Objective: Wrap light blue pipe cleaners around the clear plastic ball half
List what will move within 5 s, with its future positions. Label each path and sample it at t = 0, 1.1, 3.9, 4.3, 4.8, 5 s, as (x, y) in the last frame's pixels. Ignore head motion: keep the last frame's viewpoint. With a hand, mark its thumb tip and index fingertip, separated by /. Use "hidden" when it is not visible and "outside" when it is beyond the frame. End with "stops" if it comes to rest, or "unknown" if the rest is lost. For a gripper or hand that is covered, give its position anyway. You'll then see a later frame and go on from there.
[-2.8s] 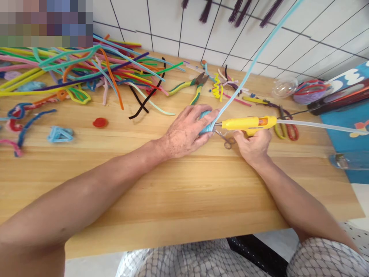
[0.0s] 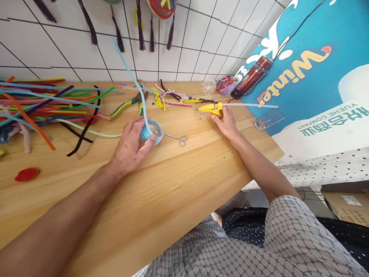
small metal scissors: (178, 139) (178, 139) (178, 139) (178, 139) (185, 124) (186, 123)

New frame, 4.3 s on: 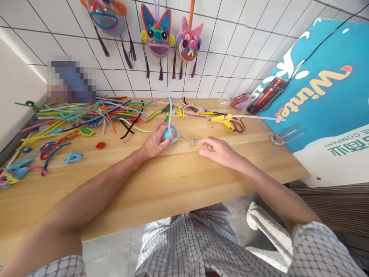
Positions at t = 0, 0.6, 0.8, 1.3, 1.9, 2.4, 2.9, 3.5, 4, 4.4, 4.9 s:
small metal scissors: (190, 141) (198, 130) (199, 130) (200, 133) (202, 133) stops
left hand: (173, 138)/(173, 127) (173, 137)/(174, 127) (174, 137)/(175, 127) (174, 139)/(175, 127) (176, 142)/(178, 128) (177, 143)/(178, 128) (176, 142)/(179, 129) (177, 143)/(179, 127) (177, 145)/(176, 124) (173, 140)/(171, 124) (172, 134)/(171, 125)
right hand: (200, 151)/(198, 149) (202, 134)/(198, 132) (200, 133)/(199, 127) (201, 133)/(199, 128) (179, 129)/(179, 121) (172, 129)/(174, 127) (174, 130)/(178, 129) (175, 131)/(180, 131) (174, 129)/(178, 130) stops

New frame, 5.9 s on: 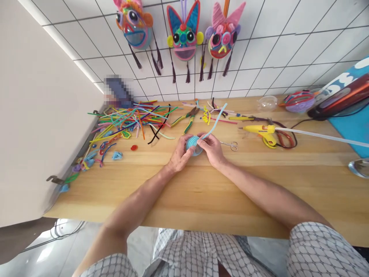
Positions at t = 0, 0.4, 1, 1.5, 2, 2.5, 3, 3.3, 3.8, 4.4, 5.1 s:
right hand: (197, 139)/(200, 139) (196, 140)/(199, 140) (196, 140)/(198, 139) (200, 141)/(201, 141) (201, 143)/(196, 139) (200, 145)/(192, 139) (197, 148)/(191, 139) stops

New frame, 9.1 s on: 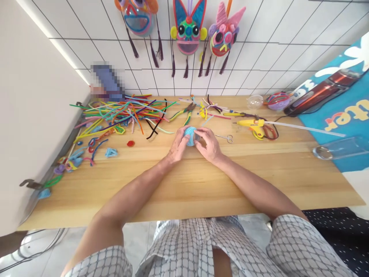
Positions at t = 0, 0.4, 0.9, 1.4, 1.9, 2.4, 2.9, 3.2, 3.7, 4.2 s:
left hand: (188, 136)/(190, 128) (189, 135)/(188, 127) (190, 135)/(188, 128) (183, 132)/(183, 127) (183, 127)/(185, 128) (188, 133)/(189, 129) (191, 135)/(189, 128) (192, 136)/(190, 129) (196, 141)/(193, 130) (194, 142)/(193, 130)
right hand: (195, 140)/(192, 132) (194, 140)/(191, 132) (192, 140)/(188, 132) (195, 141)/(195, 127) (194, 146)/(196, 129) (194, 147)/(191, 137) (196, 144)/(194, 142) (197, 144)/(195, 142) (194, 145)/(191, 134) (195, 144)/(190, 134)

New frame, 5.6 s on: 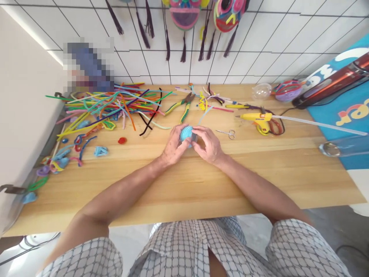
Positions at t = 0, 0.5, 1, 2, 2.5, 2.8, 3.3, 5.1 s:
right hand: (193, 142)/(190, 131) (192, 143)/(191, 130) (195, 141)/(196, 126) (193, 142)/(191, 131) (198, 137)/(196, 126) (198, 137)/(196, 127) (195, 139)/(194, 129) unknown

